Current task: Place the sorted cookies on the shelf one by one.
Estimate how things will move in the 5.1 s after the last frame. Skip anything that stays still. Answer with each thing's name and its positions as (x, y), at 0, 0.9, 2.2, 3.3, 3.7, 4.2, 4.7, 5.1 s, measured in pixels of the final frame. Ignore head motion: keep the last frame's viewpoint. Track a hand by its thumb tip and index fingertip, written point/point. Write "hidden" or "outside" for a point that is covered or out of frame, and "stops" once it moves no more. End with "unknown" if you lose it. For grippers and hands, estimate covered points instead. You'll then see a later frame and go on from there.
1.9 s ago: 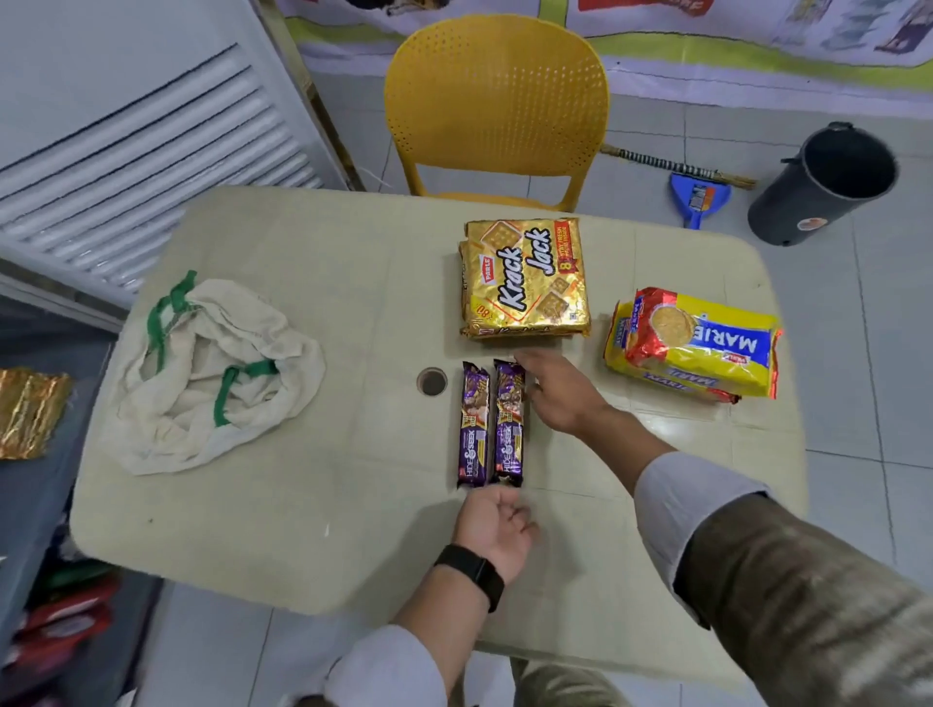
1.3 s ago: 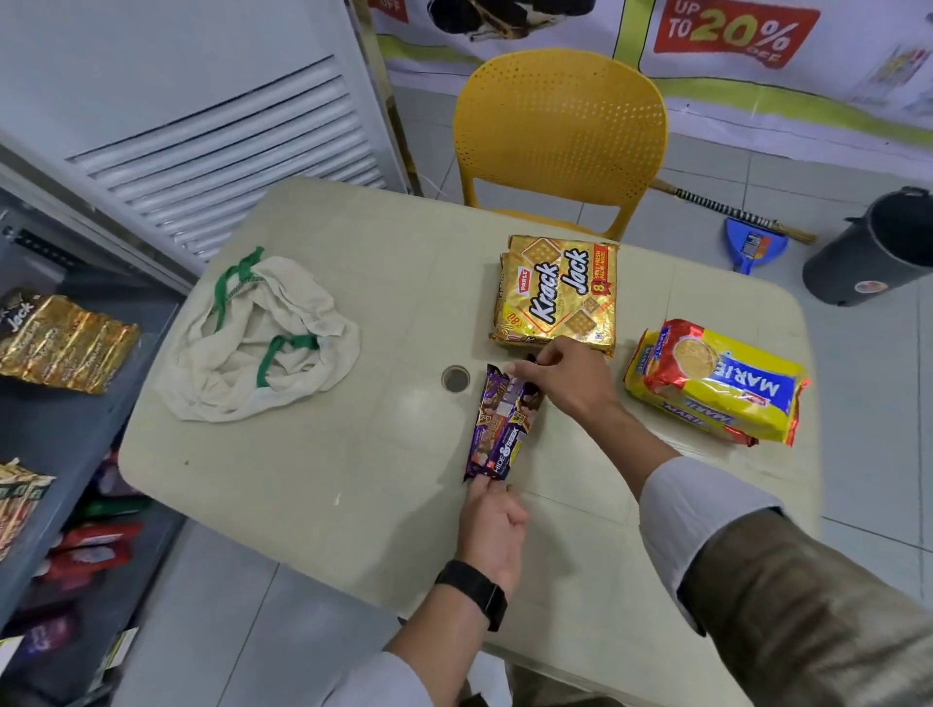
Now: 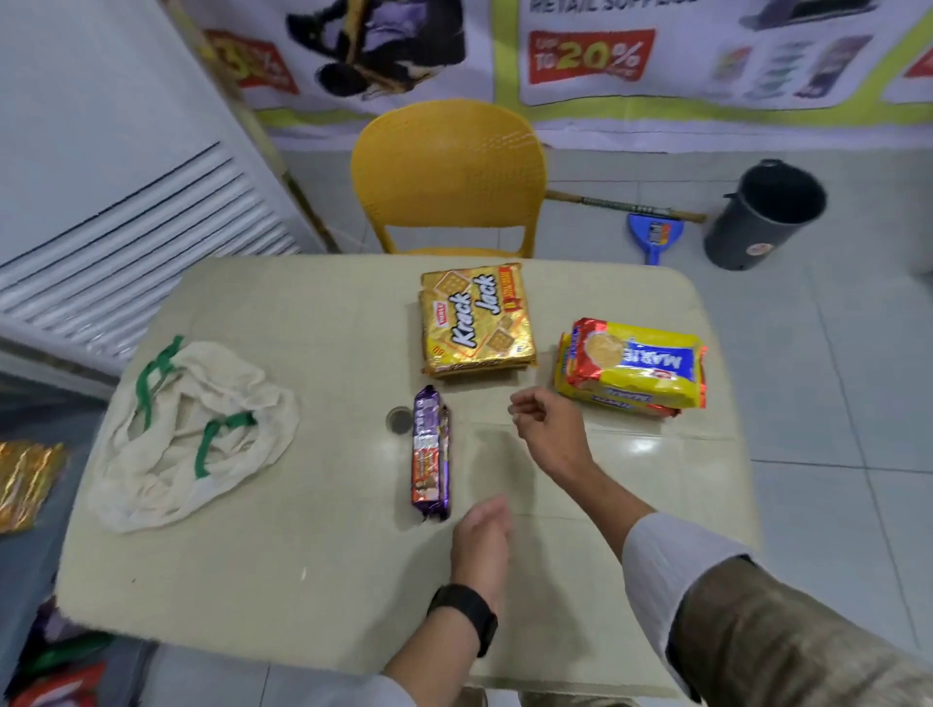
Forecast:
yellow Marie biscuit packs: (633, 367) (630, 360) outside outside outside outside stops
left hand: (510, 527)/(511, 502) (596, 354)/(587, 349) outside outside outside outside (157, 434)/(172, 416) (358, 467)/(366, 451)
right hand: (519, 422)/(509, 407) (702, 378)/(687, 376) outside outside outside outside (238, 386)/(269, 353) (447, 446)/(471, 417)

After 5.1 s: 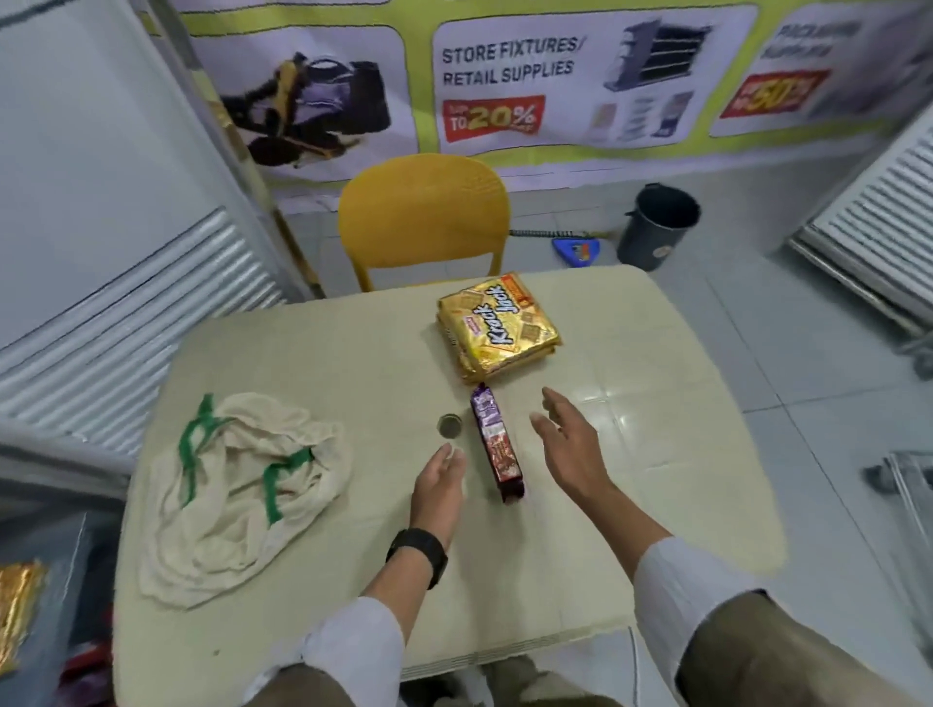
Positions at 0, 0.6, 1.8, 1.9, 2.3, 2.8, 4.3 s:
purple cookie packs: (497, 443) (502, 435) (290, 566) (146, 697) hidden hidden hidden
left hand: (465, 456)/(454, 449) (504, 473)/(517, 478) (237, 675)/(266, 657) outside unknown
right hand: (539, 416)/(544, 393) (517, 388)/(508, 384) (307, 521)/(283, 522) (177, 640)/(139, 641) unknown

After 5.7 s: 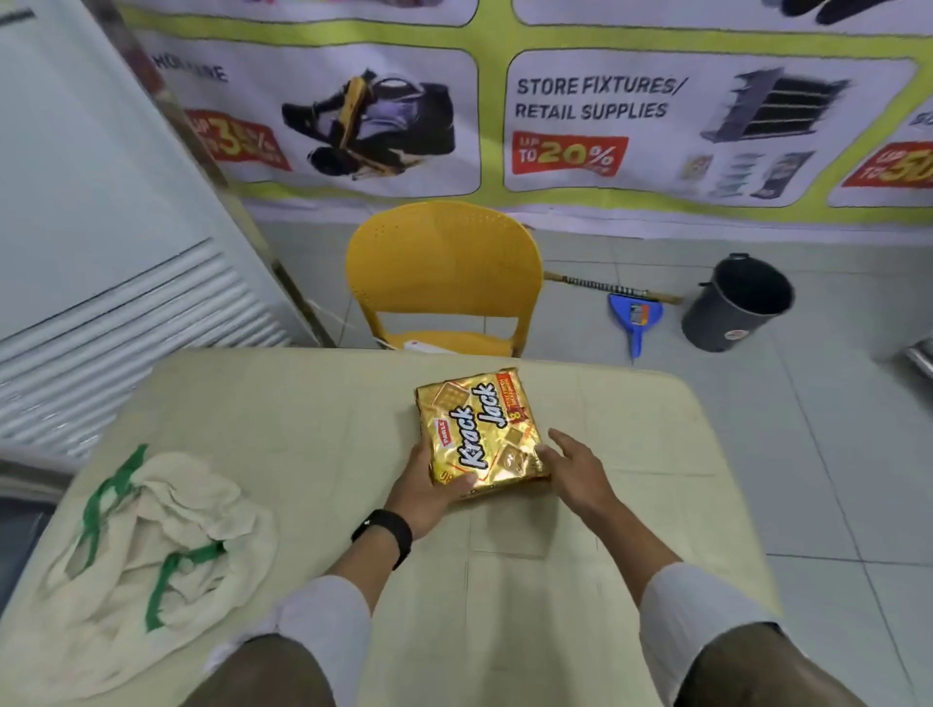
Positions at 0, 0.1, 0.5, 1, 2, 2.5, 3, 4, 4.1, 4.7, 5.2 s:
gold Krack Jack biscuit packs: (480, 430) (479, 428) (476, 427) (390, 441) outside outside outside outside outside outside outside
left hand: (479, 476)/(448, 431) (476, 467)/(444, 424) (453, 450)/(445, 428) (341, 501)/(341, 472) outside outside outside outside outside outside outside
right hand: (536, 446)/(548, 434) (531, 439)/(532, 427) (531, 434)/(517, 425) (444, 466)/(424, 456) outside outside outside outside outside outside outside

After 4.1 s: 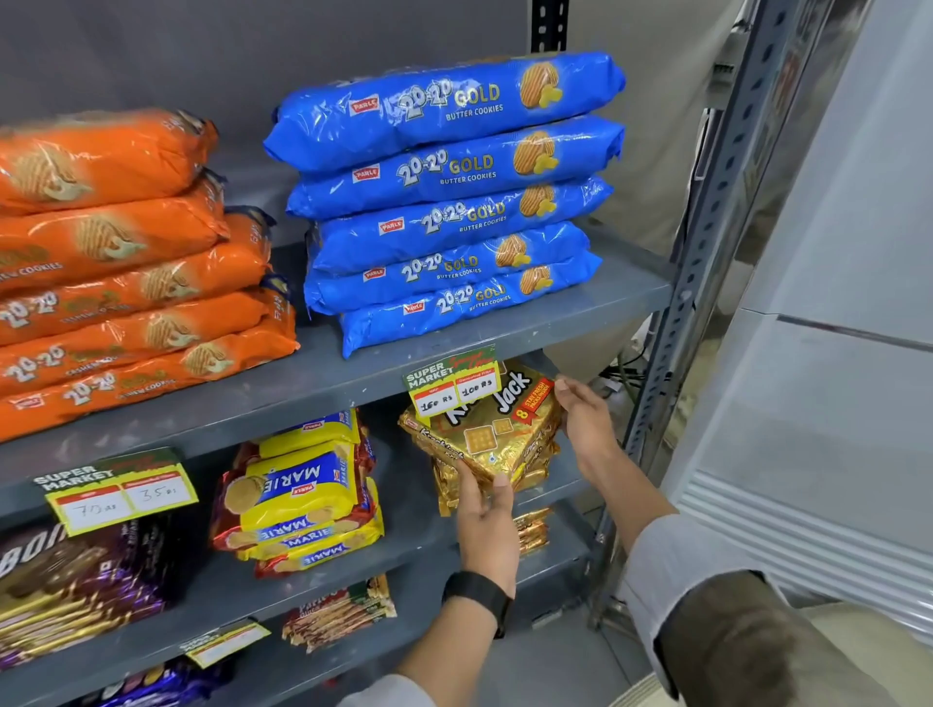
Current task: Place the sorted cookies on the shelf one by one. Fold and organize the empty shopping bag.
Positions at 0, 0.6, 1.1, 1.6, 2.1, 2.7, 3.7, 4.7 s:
gold Krack Jack biscuit packs: (485, 423) (483, 413) (490, 398) stops
left hand: (502, 473)/(465, 448) (438, 446)/(435, 426) (440, 498)/(415, 463) outside outside outside outside outside
right hand: (557, 389)/(553, 384) (538, 411)/(544, 401) (599, 474)/(620, 452) outside outside outside outside unknown

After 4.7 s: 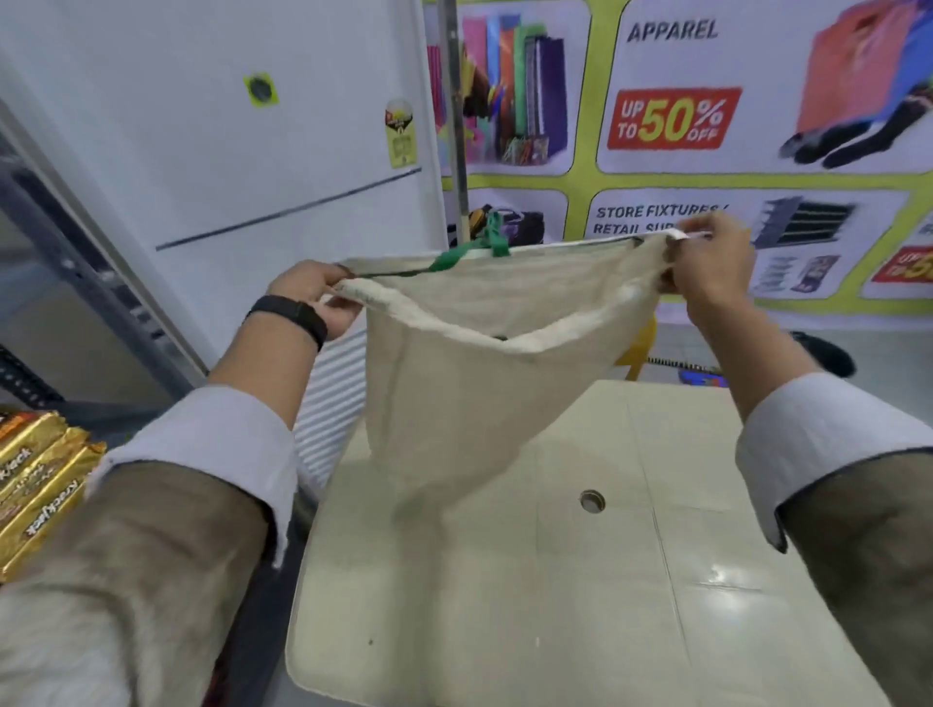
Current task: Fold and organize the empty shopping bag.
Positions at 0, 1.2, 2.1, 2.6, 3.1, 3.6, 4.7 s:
cream cloth bag with green handles: (488, 364) (531, 503) (532, 482) (579, 480) (573, 492) (571, 519) (583, 555)
left hand: (352, 281)/(355, 268) (414, 477)/(419, 474) (477, 468)/(463, 455) (603, 509)/(601, 496) (536, 455)/(512, 453) (515, 501)/(528, 495) (566, 541)/(562, 524)
right hand: (681, 246)/(670, 235) (678, 528)/(676, 525) (607, 504)/(615, 503) (637, 487)/(633, 513) (584, 459)/(622, 441) (627, 522)/(618, 499) (592, 540)/(614, 573)

